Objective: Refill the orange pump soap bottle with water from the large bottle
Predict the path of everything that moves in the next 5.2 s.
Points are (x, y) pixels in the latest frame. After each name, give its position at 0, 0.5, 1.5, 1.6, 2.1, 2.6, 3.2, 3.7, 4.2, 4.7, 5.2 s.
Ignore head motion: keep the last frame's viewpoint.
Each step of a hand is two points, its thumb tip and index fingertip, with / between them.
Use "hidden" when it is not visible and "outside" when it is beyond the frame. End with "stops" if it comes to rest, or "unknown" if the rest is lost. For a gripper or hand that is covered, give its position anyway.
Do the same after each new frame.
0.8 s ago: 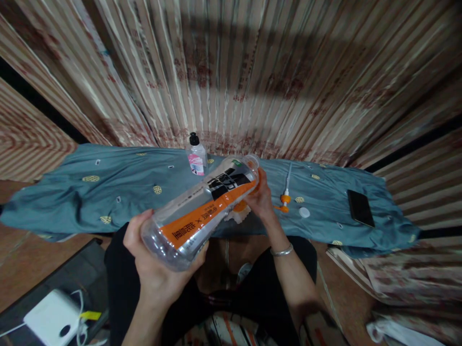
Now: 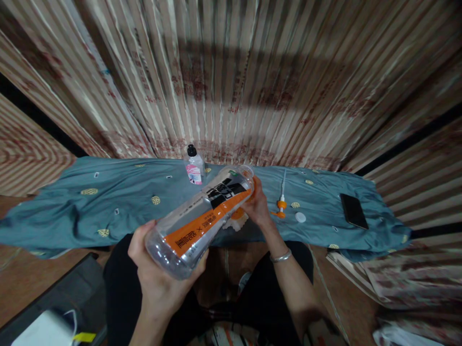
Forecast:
large clear bottle with orange label: (200, 220) (200, 220) (201, 220) (201, 220) (201, 220) (201, 219) (201, 220) (200, 218) (201, 211) (201, 201) (188, 199)
orange soap bottle: (242, 206) (241, 208) (241, 208) (241, 207) (241, 207) (241, 208) (242, 205) (241, 203) (242, 198) stops
left hand: (195, 249)/(147, 224) (197, 248)/(152, 224) (197, 249)/(150, 225) (196, 249)/(149, 224) (202, 247)/(154, 223) (194, 249)/(148, 224) (201, 247)/(146, 227) (200, 247)/(153, 222) (196, 240)/(154, 215) (192, 230)/(193, 218) (179, 237)/(190, 222)

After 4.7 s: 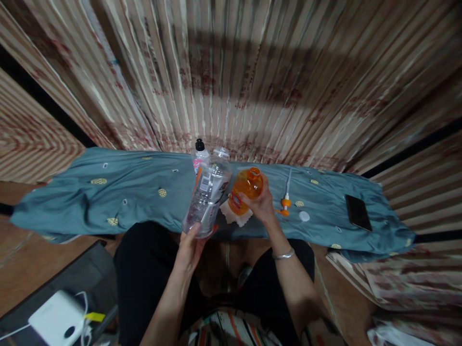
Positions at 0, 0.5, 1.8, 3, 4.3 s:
large clear bottle with orange label: (209, 194) (196, 191) hidden (197, 180) (197, 180)
orange soap bottle: (246, 190) (246, 191) (246, 190) (236, 191) (243, 191)
orange pump head with white tube: (286, 201) (286, 201) (286, 201) (286, 198) (425, 182)
left hand: (198, 222)/(198, 211) (186, 228)/(195, 215) unknown
right hand: (236, 194)/(252, 174) (236, 194)/(254, 173) (235, 195)/(252, 173) (287, 208)/(274, 203) (414, 177)/(400, 159)

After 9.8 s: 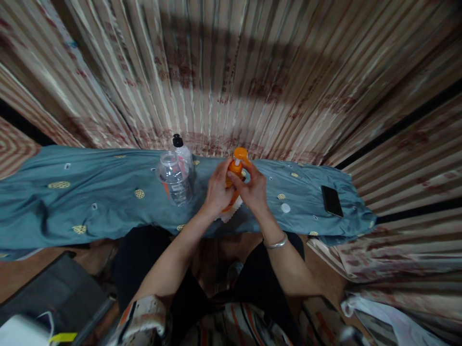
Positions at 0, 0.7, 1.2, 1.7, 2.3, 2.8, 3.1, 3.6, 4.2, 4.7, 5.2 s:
right hand: (223, 172)/(231, 164) (221, 170)/(230, 165) (221, 171)/(226, 167) (222, 171)/(224, 169) (223, 173)/(224, 168) (227, 172)/(225, 170) (229, 172)/(228, 172) (227, 174)/(225, 172) (222, 169)/(231, 168) (220, 171)/(228, 171) (225, 172)/(226, 172)

